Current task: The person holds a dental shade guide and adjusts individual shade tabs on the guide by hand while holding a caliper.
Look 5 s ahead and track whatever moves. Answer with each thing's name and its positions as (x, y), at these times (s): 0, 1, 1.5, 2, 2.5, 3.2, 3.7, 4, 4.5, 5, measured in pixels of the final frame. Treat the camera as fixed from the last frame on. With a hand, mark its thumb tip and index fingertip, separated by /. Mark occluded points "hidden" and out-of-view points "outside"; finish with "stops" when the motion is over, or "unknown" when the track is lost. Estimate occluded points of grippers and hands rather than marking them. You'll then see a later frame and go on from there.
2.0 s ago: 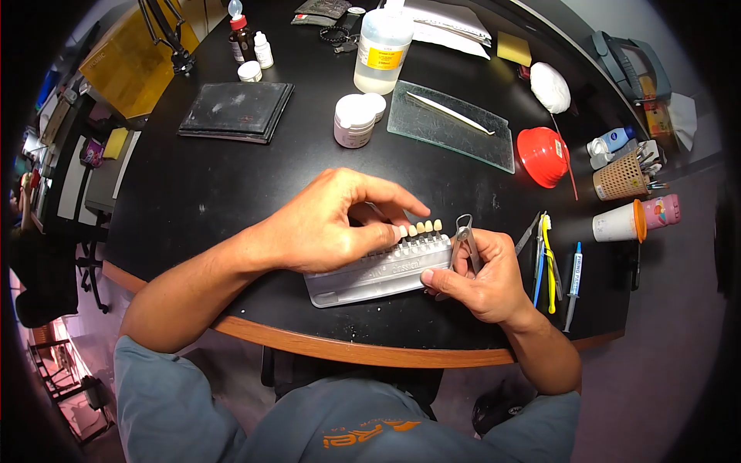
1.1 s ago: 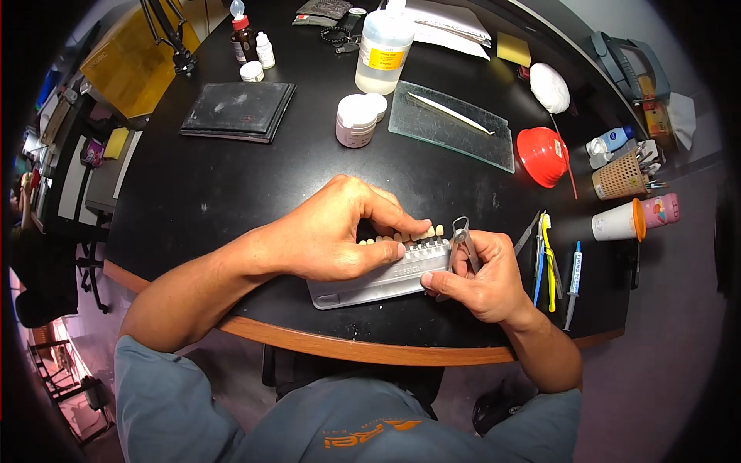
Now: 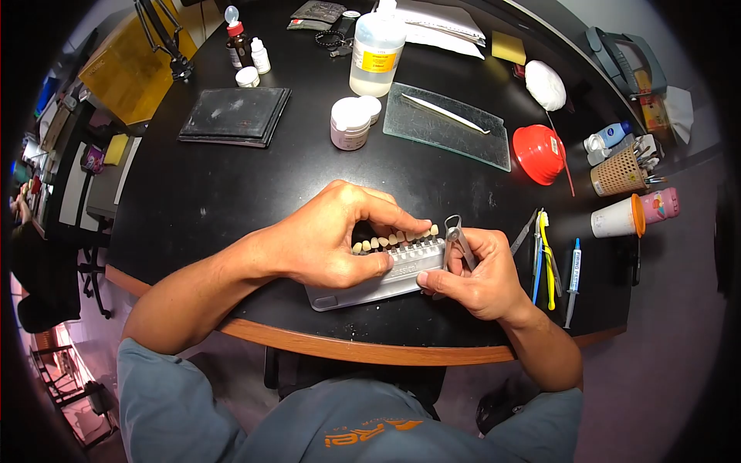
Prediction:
dental shade guide: (379, 274) (378, 274) (378, 273) (380, 270) (390, 269) (388, 270) (397, 250) (393, 249) (388, 250) (385, 251)
metal caliper: (457, 243) (458, 242) (458, 241) (459, 240) (458, 244) (457, 244) (472, 229) stops
left hand: (381, 263)/(423, 231) (382, 263)/(424, 229) (382, 265)/(423, 228) (387, 270)/(437, 211) (390, 270)/(434, 223) (393, 268)/(434, 221) (395, 237)/(412, 198) (393, 227)/(401, 203) (390, 216)/(395, 212) (392, 213)/(394, 211)
right hand: (422, 274)/(462, 279) (422, 274)/(454, 278) (422, 274)/(454, 278) (424, 273)/(460, 279) (427, 277)/(462, 280) (427, 277)/(462, 281) (437, 259)/(473, 263) stops

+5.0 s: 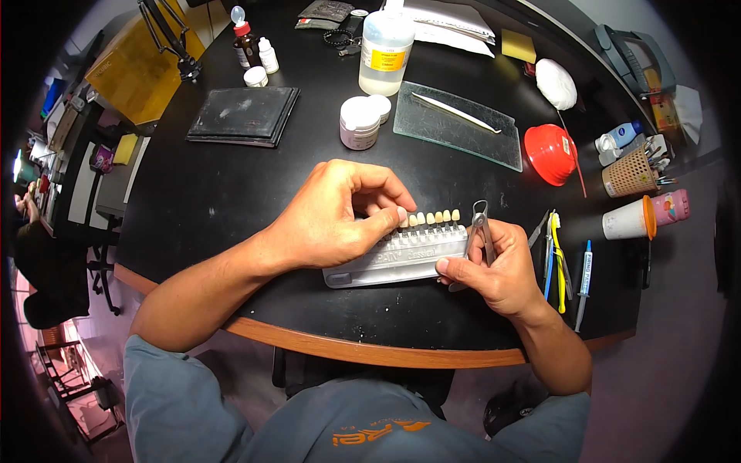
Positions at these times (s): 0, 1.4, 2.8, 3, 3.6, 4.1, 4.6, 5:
dental shade guide: (395, 252) (394, 254) (390, 257) (390, 257) (389, 258) (402, 233) (407, 227) (408, 229)
metal caliper: (479, 233) (480, 234) (476, 238) (476, 238) (475, 239) (493, 223) stops
left hand: (401, 214)/(404, 212) (394, 232)/(413, 216) (406, 232)/(414, 219) unknown
right hand: (441, 262)/(484, 268) (441, 260)/(480, 270) (435, 266)/(477, 276) (436, 268)/(477, 276) (436, 268)/(476, 277) (452, 249)/(490, 256) stops

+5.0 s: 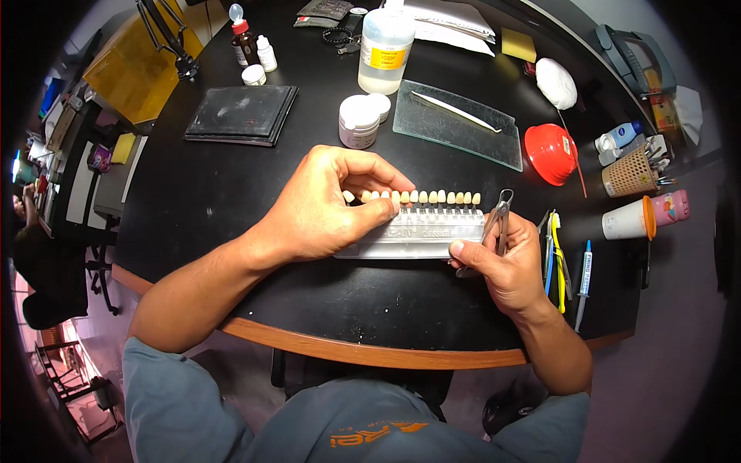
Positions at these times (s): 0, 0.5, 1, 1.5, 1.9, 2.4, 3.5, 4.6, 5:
dental shade guide: (408, 229) (407, 229) (413, 217) (414, 218) (412, 221) (412, 223) (405, 246) stops
metal caliper: (499, 221) (500, 221) (505, 214) (505, 215) (503, 217) (499, 216) (494, 227) (486, 230) (481, 232)
left hand: (400, 205)/(409, 194) (399, 204)/(410, 194) (394, 202)/(402, 174) (398, 204)/(404, 174) (398, 216)/(408, 179) (400, 218)/(409, 182) (400, 213)/(401, 212) (402, 203)/(394, 210) (401, 192)/(395, 199)
right hand: (456, 246)/(494, 254) (457, 245)/(493, 253) (463, 237)/(497, 246) (463, 235)/(498, 246) (461, 238)/(496, 249) (460, 240)/(496, 250) (453, 253)/(493, 258) (446, 256)/(493, 265) (443, 258)/(490, 267)

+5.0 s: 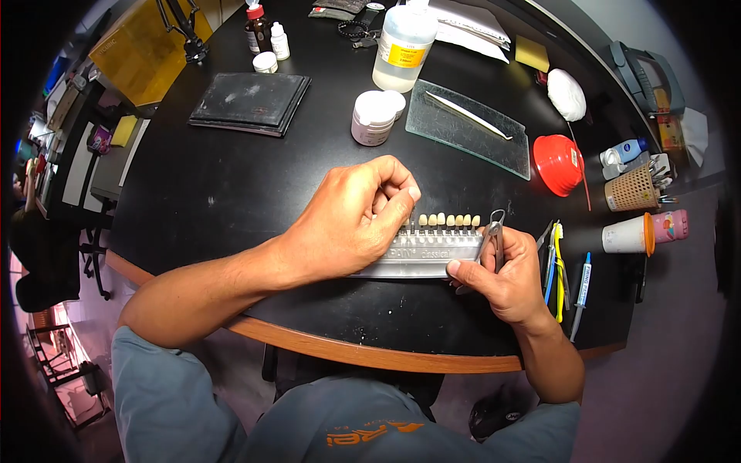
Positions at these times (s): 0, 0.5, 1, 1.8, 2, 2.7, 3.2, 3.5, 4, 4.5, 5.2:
dental shade guide: (411, 250) (409, 249) (411, 250) (414, 248) (427, 235) (422, 219) (413, 263) (419, 262) (429, 251) (416, 255) (415, 254)
metal caliper: (492, 240) (493, 236) (498, 234) (506, 232) (515, 228) (492, 230) (475, 231) (478, 214) stops
tooth shade tab with metal stem: (413, 208) (413, 211) (414, 216) hidden hidden hidden hidden hidden hidden hidden (450, 262)
left hand: (415, 194)/(408, 201) (412, 194)/(404, 201) (415, 206)/(402, 217) (408, 202)/(411, 219) (419, 232)/(420, 208) (423, 216)/(414, 196) (410, 254)/(418, 224) (424, 254)/(426, 220) (431, 237)/(431, 212) (422, 231)/(422, 192) (425, 229)/(436, 199)
right hand: (452, 263)/(497, 275) (454, 261)/(496, 270) (460, 261)/(500, 266) (466, 258)/(504, 263) (476, 246)/(503, 250) (473, 237)/(484, 205) (485, 236)/(479, 228) (456, 260)/(451, 255) (479, 239)/(458, 245) (466, 251)/(450, 257) (458, 254)/(451, 261)

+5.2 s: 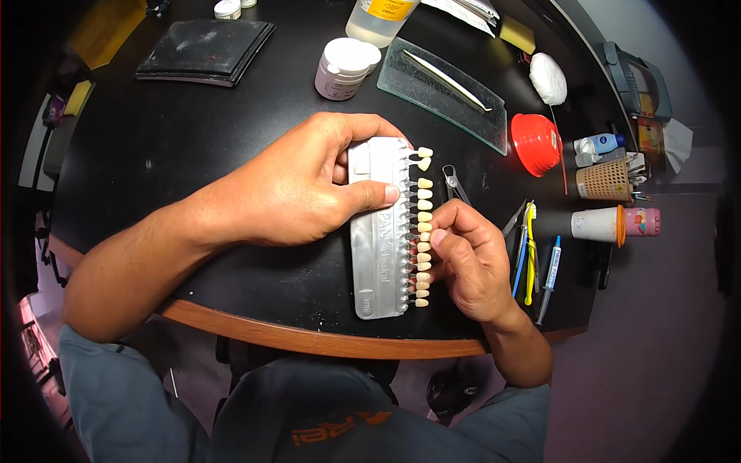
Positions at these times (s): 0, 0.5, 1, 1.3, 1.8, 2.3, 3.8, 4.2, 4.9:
tooth shade tab with metal stem: (424, 237) (424, 237) (429, 238) (430, 240) (440, 229) stops
right hand: (434, 229)/(425, 237) (438, 228)/(426, 237) (442, 229)/(431, 238) (444, 228)/(433, 244) (466, 209)/(444, 225) (464, 212)/(445, 225) (464, 216)/(446, 224) stops

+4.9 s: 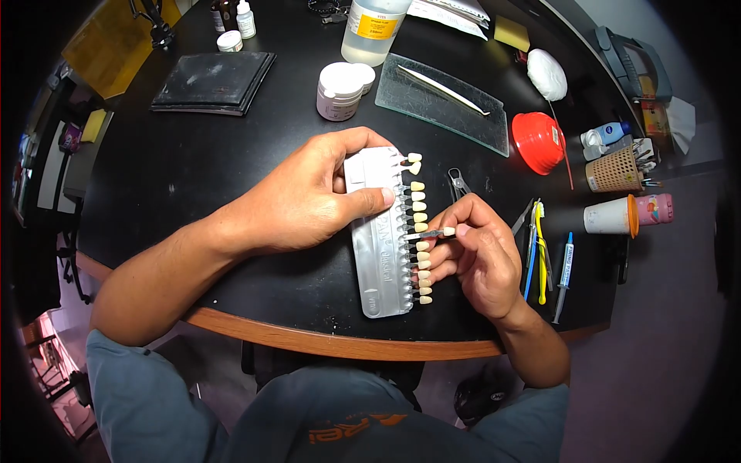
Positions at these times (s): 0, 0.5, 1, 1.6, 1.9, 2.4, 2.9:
dental shade guide: (384, 231) (383, 230) (383, 231) (382, 230) (380, 225) (374, 214) (364, 216)
tooth shade tab with metal stem: (439, 233) (437, 234) (431, 236) (436, 237) (434, 237) (421, 243) (414, 248)
left hand: (402, 202)/(403, 170) (400, 201)/(404, 168) (402, 203)/(404, 172) (400, 204)/(403, 172) (398, 198)/(398, 156) (391, 190)/(391, 149) (388, 185)/(388, 148)
right hand: (464, 224)/(443, 231) (462, 228)/(440, 232) (445, 227)/(437, 235) (462, 223)/(436, 235) (461, 225)/(434, 232) (448, 239)/(423, 238) (435, 254)/(415, 243)

